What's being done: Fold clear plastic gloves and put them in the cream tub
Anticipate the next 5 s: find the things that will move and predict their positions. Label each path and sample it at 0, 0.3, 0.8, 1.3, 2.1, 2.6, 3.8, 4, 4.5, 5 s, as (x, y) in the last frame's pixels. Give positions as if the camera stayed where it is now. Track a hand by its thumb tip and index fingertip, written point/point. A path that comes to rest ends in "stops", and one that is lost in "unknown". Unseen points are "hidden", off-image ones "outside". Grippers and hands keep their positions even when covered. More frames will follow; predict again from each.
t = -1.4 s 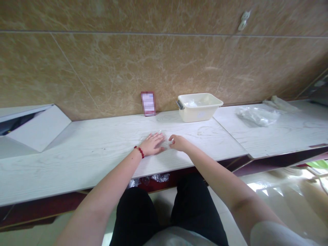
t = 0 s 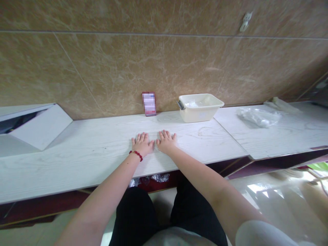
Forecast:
clear plastic glove: (154, 141) (154, 142) (151, 143) (161, 144) (162, 142) (162, 142) (160, 130) (154, 125) (151, 132) (153, 132)
left hand: (153, 141)/(148, 134) (150, 142)/(143, 134) (141, 146)/(137, 140) (155, 145)/(154, 137) (166, 148)/(164, 139) (169, 151)/(164, 139) (155, 125)/(162, 125) (145, 119)/(153, 117) (146, 125)/(151, 123) (148, 130)/(152, 123)
right hand: (158, 140)/(160, 132) (158, 140)/(161, 132) (157, 140)/(162, 131) (170, 144)/(168, 137) (173, 150)/(172, 151) (172, 147)/(173, 148) (177, 111)/(175, 109) (175, 111)/(166, 119) (160, 128)/(158, 128) (161, 127)/(160, 125)

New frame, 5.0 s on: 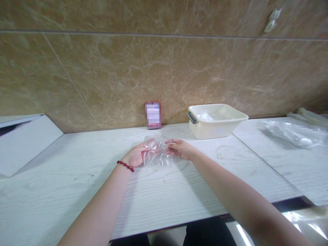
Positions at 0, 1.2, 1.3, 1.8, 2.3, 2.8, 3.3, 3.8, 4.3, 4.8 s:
clear plastic glove: (157, 152) (164, 148) (165, 148) (161, 143) (162, 144) (162, 144) (161, 145) (161, 149) (163, 150) (165, 152)
left hand: (151, 149)/(155, 140) (154, 148)/(156, 143) (155, 148)/(157, 143) (153, 146)/(153, 139) (153, 147)/(153, 140) (155, 149)/(155, 142) (154, 152)/(154, 139) (154, 156)/(155, 142) (155, 153)/(155, 145) (163, 156)/(161, 147)
right hand: (168, 145)/(166, 143) (172, 141)/(170, 141) (171, 140)/(170, 138) (169, 141)/(168, 139) (166, 147)/(166, 147) (168, 143)/(169, 144) (168, 144)/(170, 143) (169, 146)/(172, 146) (174, 144)/(174, 144) (167, 144)/(163, 139)

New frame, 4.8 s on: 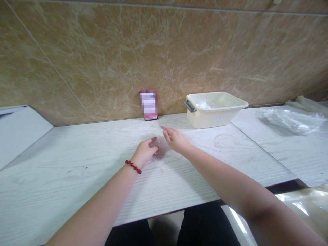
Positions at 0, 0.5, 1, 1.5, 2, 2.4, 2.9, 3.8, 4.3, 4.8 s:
left hand: (160, 146)/(158, 138) (159, 147)/(160, 137) (155, 147)/(156, 141) (156, 149)/(155, 141) (156, 149)/(155, 141) (154, 139)/(155, 133) (165, 144)/(164, 137) (153, 148)/(145, 142) (150, 144)/(146, 143) (151, 139)/(150, 141)
right hand: (163, 133)/(159, 129) (155, 147)/(155, 138) (159, 149)/(156, 140) unknown

